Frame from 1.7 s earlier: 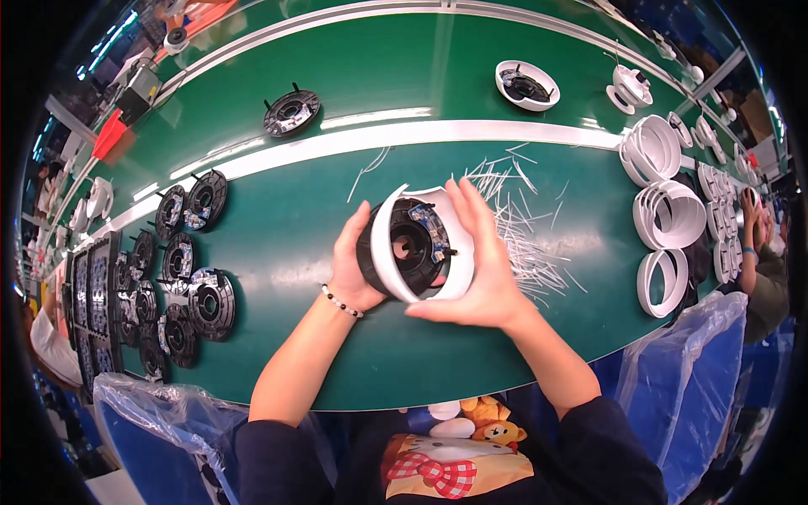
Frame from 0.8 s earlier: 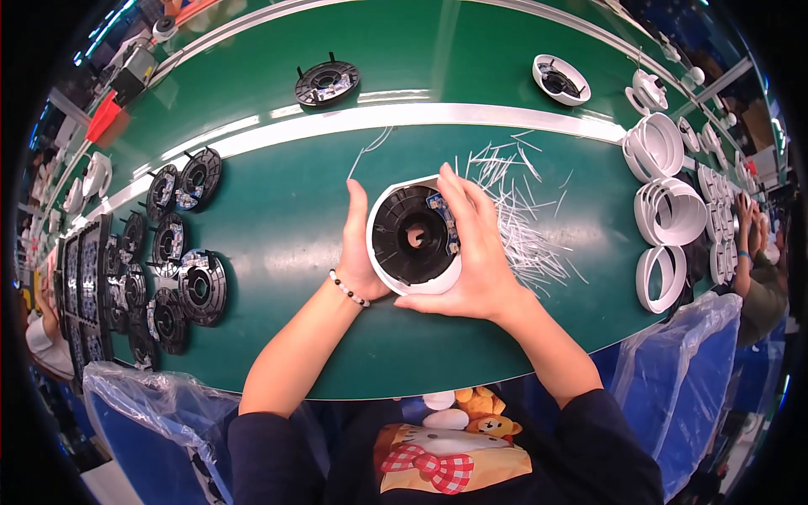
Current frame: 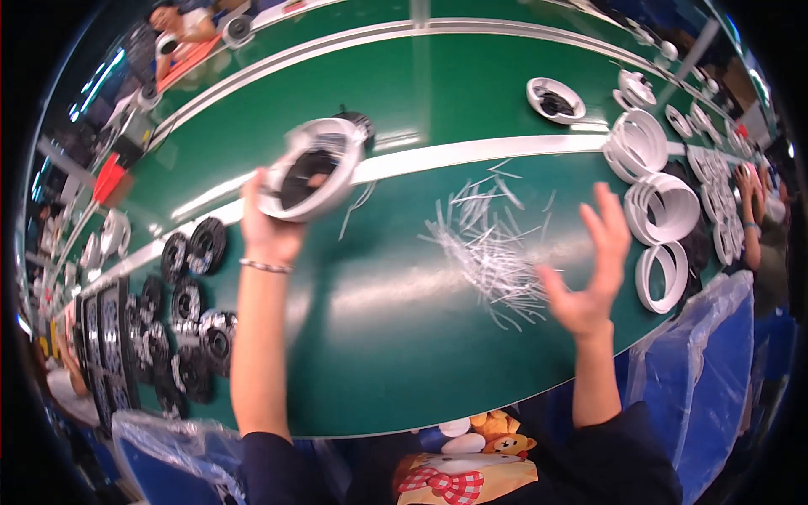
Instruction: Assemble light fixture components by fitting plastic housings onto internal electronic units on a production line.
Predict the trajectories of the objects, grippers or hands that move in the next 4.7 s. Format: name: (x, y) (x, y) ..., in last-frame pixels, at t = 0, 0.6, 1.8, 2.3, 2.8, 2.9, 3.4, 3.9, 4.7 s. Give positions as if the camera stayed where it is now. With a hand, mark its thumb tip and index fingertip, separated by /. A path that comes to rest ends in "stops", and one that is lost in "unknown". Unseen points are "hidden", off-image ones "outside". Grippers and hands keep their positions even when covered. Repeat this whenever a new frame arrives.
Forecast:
white plastic ring housing: (311, 169) (301, 126) stops
black disc with circuit board: (309, 177) (299, 126) stops
white plastic ring housing: (658, 278) (661, 277) (375, 352) (365, 271) (350, 288) (336, 301) (342, 318) (344, 262) (307, 125)
black disc with circuit board: (355, 128) (355, 128) (277, 246) (355, 270) (346, 287) (340, 297) (343, 314) (343, 264) (306, 127)
white plastic ring housing: (669, 274) (669, 274) (669, 274) (669, 274) (669, 274) (669, 274) (669, 274) (669, 274) (648, 273)
left hand: (258, 169)/(294, 154) (254, 115)/(229, 101) (264, 253)/(258, 242) (369, 298)/(342, 247) (308, 255)/(350, 236) (306, 263)/(351, 244) (316, 273)/(370, 258) (312, 244)/(354, 225) (234, 154)/(229, 147)
right hand: (546, 267)/(592, 207) (650, 265)/(651, 264) (398, 391)/(380, 295) (370, 316)/(418, 204) (375, 344)/(390, 216) (365, 347)/(366, 241) (380, 355)/(373, 245) (385, 348)/(400, 238) (629, 279)/(628, 278)

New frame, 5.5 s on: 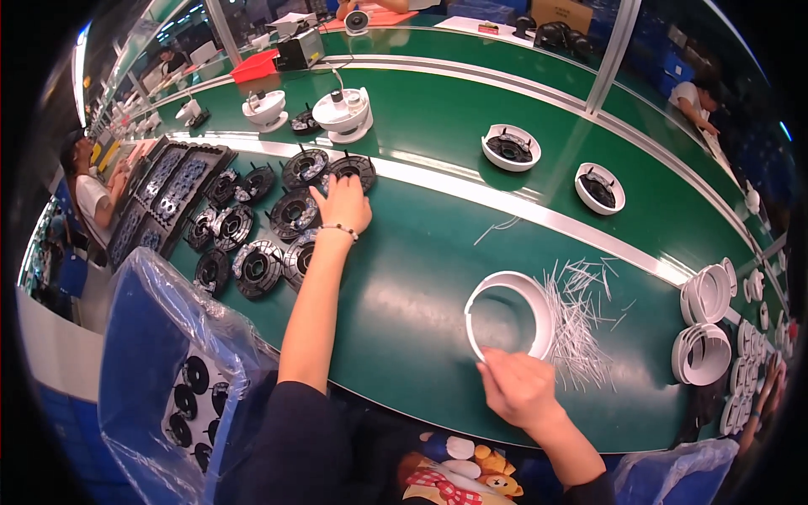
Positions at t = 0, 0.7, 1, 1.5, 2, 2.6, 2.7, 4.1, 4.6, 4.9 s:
white plastic ring housing: (510, 321) (494, 336) (536, 280) (514, 290) (506, 296) (514, 301) (507, 303) (584, 274) (564, 169) (607, 182)
black disc with circuit board: (350, 175) (435, 266) (466, 272) (496, 295) (499, 294) (494, 300) (496, 302) (580, 274) (564, 168) (606, 183)
left hand: (362, 201)/(353, 183) (429, 255)/(412, 217) (469, 255)/(468, 241) (469, 247)/(510, 265) (476, 254)/(509, 266) (477, 256)/(510, 274) (478, 257)/(511, 272) (541, 234)/(558, 248) (543, 150)/(525, 146) (533, 172)/(504, 154)
right hand: (485, 366)/(489, 354) (486, 387)/(504, 299) (507, 318)/(572, 257) (479, 334)/(555, 262) (478, 346)/(532, 266) (495, 359)/(531, 266) (486, 355)/(521, 270) (572, 332)/(597, 300) outside/(672, 469) outside

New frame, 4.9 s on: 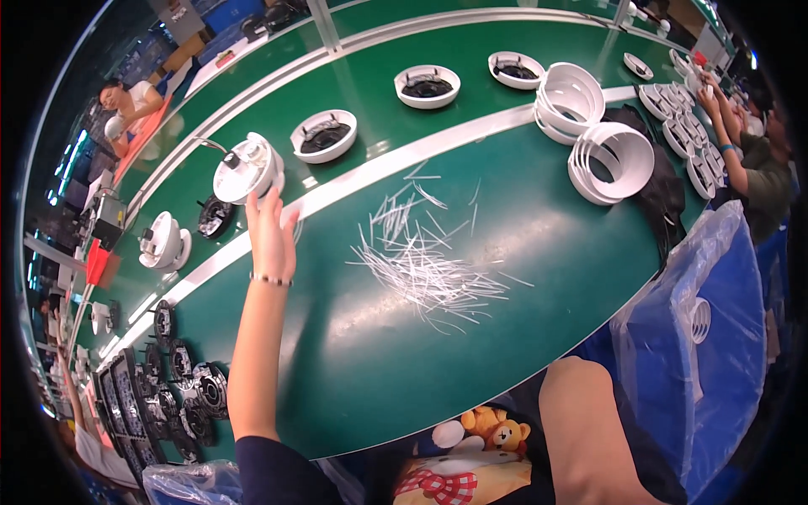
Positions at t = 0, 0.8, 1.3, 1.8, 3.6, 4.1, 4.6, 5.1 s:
white plastic ring housing: (602, 165) (601, 171) (604, 175) (645, 149) (284, 338) (281, 348) (267, 298) (230, 202)
black disc with circuit board: (215, 216) (215, 216) (222, 206) (267, 200) (281, 343) (283, 347) (252, 312) (224, 207)
white plastic ring housing: hidden hidden hidden hidden (579, 181) (579, 181) (579, 181) (597, 178)
left hand: (272, 190)/(255, 190) (146, 232)/(145, 220) (242, 195)/(226, 179) (268, 197)/(259, 195) (269, 312)/(299, 292) (247, 319)/(303, 295) (239, 289)/(269, 268) (224, 199)/(232, 197)
right hand: outside (602, 204)/(603, 199) (599, 198)/(603, 185) (618, 166)/(624, 155) (318, 379)/(307, 275) (326, 383)/(299, 288) (307, 350)/(314, 245) (605, 185)/(612, 180)

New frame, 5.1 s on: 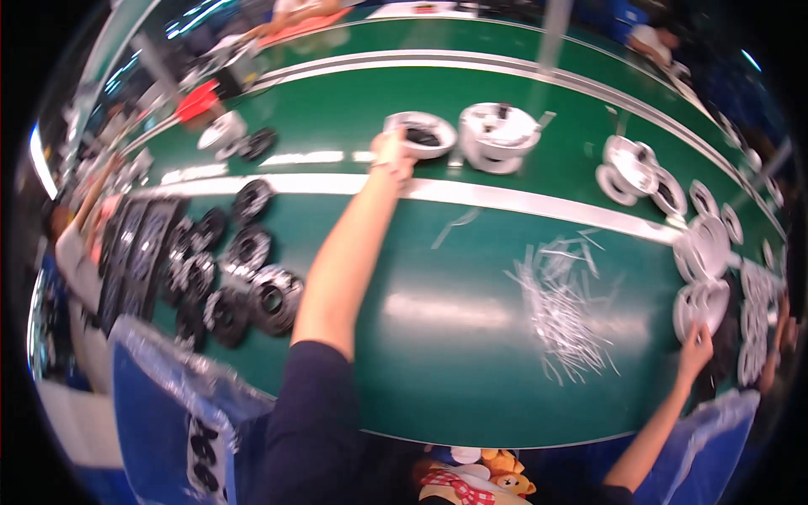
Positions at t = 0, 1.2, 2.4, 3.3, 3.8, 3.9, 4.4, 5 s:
white plastic ring housing: (419, 134) (567, 154) stops
black disc with circuit board: (420, 135) (566, 154) stops
white plastic ring housing: (693, 314) (436, 366) (436, 298) (442, 296) (433, 293) (435, 293) (432, 301) (485, 285)
black disc with circuit board: (252, 202) (359, 232) (424, 296) (432, 300) (426, 295) (424, 295) (429, 301) (487, 288)
left hand: (400, 125)/(403, 127) (364, 211)/(354, 183) (393, 253)/(438, 253) (395, 251)/(443, 259) (399, 257)/(437, 251) (399, 256)/(437, 251) (365, 247)/(451, 257) (414, 249)/(453, 240)
right hand: (695, 323)/(700, 322) (437, 407)/(420, 337) (421, 341)/(470, 236) (429, 341)/(481, 243) (419, 338)/(474, 248) (424, 339)/(473, 248) (423, 349)/(467, 251) (434, 326)/(500, 249)

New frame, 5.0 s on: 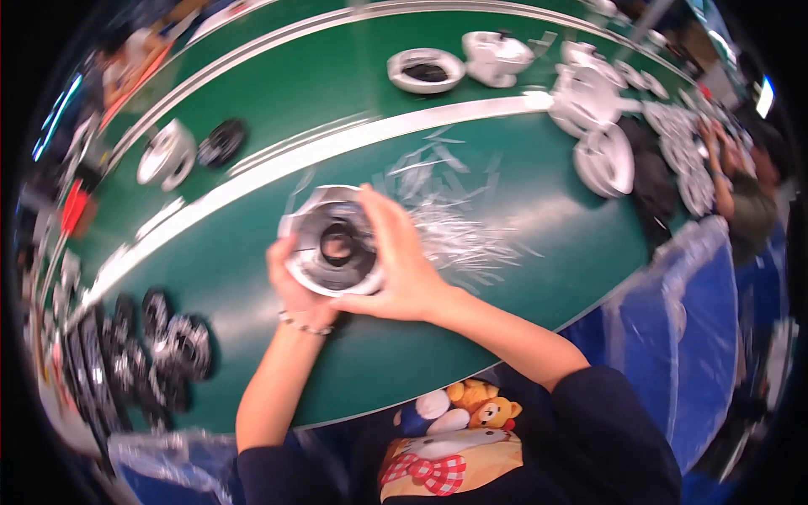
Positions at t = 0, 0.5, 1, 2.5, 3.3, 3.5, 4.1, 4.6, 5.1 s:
white plastic ring housing: (335, 241) (344, 82) (477, 52) stops
black disc with circuit board: (336, 244) (341, 82) (477, 52) stops
white plastic ring housing: (600, 162) (595, 163) (489, 167) (314, 248) (302, 249) (293, 245) (308, 265) (312, 257) (269, 227)
black disc with circuit board: (222, 143) (222, 143) (235, 147) (305, 260) (303, 253) (295, 250) (309, 266) (312, 260) (265, 232)
left hand: (283, 234)/(323, 205) (298, 83)/(313, 84) (250, 115)/(233, 111) (245, 240)/(287, 222) (255, 263)/(288, 224) (245, 256)/(276, 220) (235, 243)/(296, 221) (270, 262)/(295, 228) (223, 234)/(243, 211)
right hand: (342, 302)/(370, 191) (595, 178)/(603, 168) (493, 225)/(492, 226) (303, 314)/(333, 195) (290, 314)/(326, 198) (281, 315)/(326, 199) (308, 325)/(296, 203) (289, 308)/(318, 203) (319, 291)/(329, 196)

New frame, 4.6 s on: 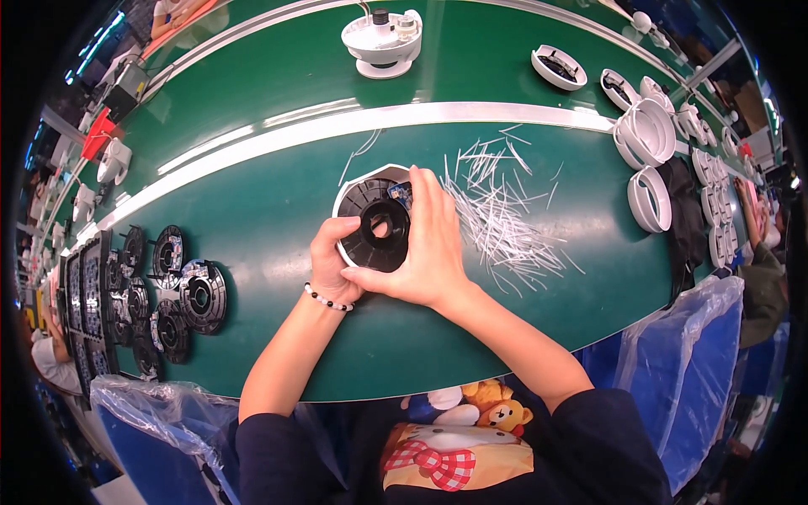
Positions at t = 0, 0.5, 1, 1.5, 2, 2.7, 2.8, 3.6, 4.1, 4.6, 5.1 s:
white plastic ring housing: (381, 222) (338, 181) (307, 85) (350, 68) stops
black disc with circuit board: (380, 225) (333, 185) (304, 87) (350, 68) stops
white plastic ring housing: (645, 201) (645, 201) (642, 198) (481, 237) (386, 305) (418, 174) (420, 185) (396, 224) (399, 215) (404, 188) (423, 197)
black disc with circuit board: (202, 295) (202, 295) (202, 295) (202, 295) (247, 261) (403, 183) (408, 195) (395, 224) (401, 216) (409, 191) (420, 195)
left hand: (355, 216)/(384, 187) (297, 174)/(323, 156) (276, 75)/(285, 77) (185, 283)/(191, 234) (258, 252)/(268, 195) (375, 159)/(382, 139) (344, 168)/(398, 150) (319, 172)/(408, 174) (361, 191)/(401, 176) (347, 148)/(397, 147) (371, 169)/(404, 177)
right hand: (357, 269)/(420, 169) (406, 258)/(453, 165) (642, 203)/(648, 202) (467, 296)/(469, 283) (395, 358)/(349, 281) (389, 214)/(467, 136) (395, 230)/(469, 144) (399, 285)/(410, 161) (384, 261)/(436, 163) (424, 240)/(425, 225) (438, 230)/(426, 212)

